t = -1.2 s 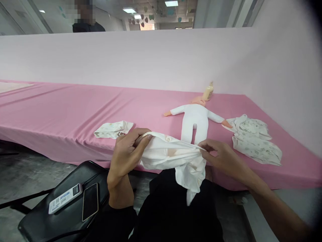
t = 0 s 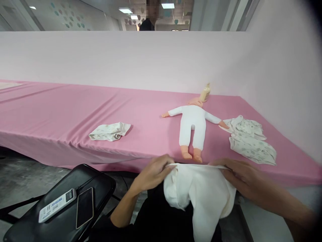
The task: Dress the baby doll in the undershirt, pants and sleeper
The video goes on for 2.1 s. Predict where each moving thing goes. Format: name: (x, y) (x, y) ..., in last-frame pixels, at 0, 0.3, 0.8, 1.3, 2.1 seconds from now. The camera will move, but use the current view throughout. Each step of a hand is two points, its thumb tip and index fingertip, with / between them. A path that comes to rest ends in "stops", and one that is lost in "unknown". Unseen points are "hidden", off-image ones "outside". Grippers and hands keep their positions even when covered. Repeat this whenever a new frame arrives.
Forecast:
white printed baby undershirt: (201, 188) (183, 170) (138, 166) (136, 157) (159, 125)
left hand: (174, 166)/(175, 168) (146, 155)/(151, 153) (146, 143)/(149, 143) (121, 123)/(121, 125) (148, 107)/(146, 108)
right hand: (220, 171)/(209, 168) (217, 168)/(215, 172) (170, 163)/(174, 156) (168, 145)/(167, 150) (175, 108)/(179, 109)

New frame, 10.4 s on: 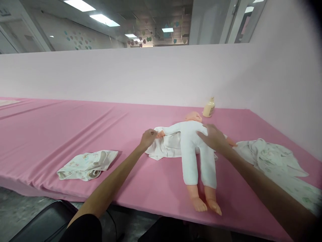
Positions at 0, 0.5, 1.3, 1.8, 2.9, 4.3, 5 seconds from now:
white printed baby undershirt: (172, 146) (169, 148) (172, 146) (172, 143) (175, 136) (179, 129) (208, 141)
left hand: (158, 133)/(157, 135) (155, 135)/(153, 136) (171, 125)/(168, 129) (170, 125)/(167, 125) (175, 145)/(172, 144) (214, 137)/(217, 132) (213, 129)/(213, 125)
right hand: (199, 131)/(202, 126) (164, 137)/(163, 132) (169, 132)/(169, 130) (180, 128)/(183, 124) (183, 126)/(183, 124) unknown

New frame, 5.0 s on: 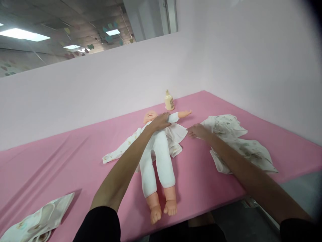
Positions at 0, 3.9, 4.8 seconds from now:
baby doll with white body: (154, 141) (151, 145) (149, 145)
left hand: (171, 124)/(170, 120) (173, 122)/(174, 114) (179, 125)/(178, 120)

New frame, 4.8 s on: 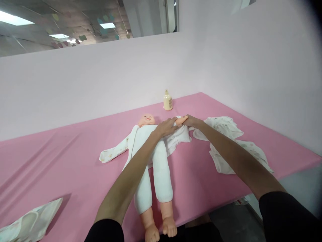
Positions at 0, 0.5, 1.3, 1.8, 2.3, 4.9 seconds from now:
white printed baby undershirt: (174, 140) (175, 138) (175, 138) (174, 136) (172, 140) (156, 146)
left hand: (180, 125)/(178, 120) (178, 128)/(173, 127) (174, 131)/(174, 126) (169, 131)/(170, 128) unknown
right hand: (179, 126)/(179, 124) (185, 122)/(186, 121) (182, 121)/(183, 121) (174, 120)/(174, 121) (160, 123)/(160, 122) (154, 124)/(157, 122)

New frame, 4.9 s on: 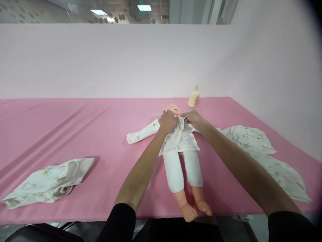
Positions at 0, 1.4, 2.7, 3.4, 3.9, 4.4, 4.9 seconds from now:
right hand: (181, 116)/(186, 115) (178, 115)/(181, 115) (176, 112)/(180, 115) (175, 113)/(176, 115) (175, 113)/(174, 114) stops

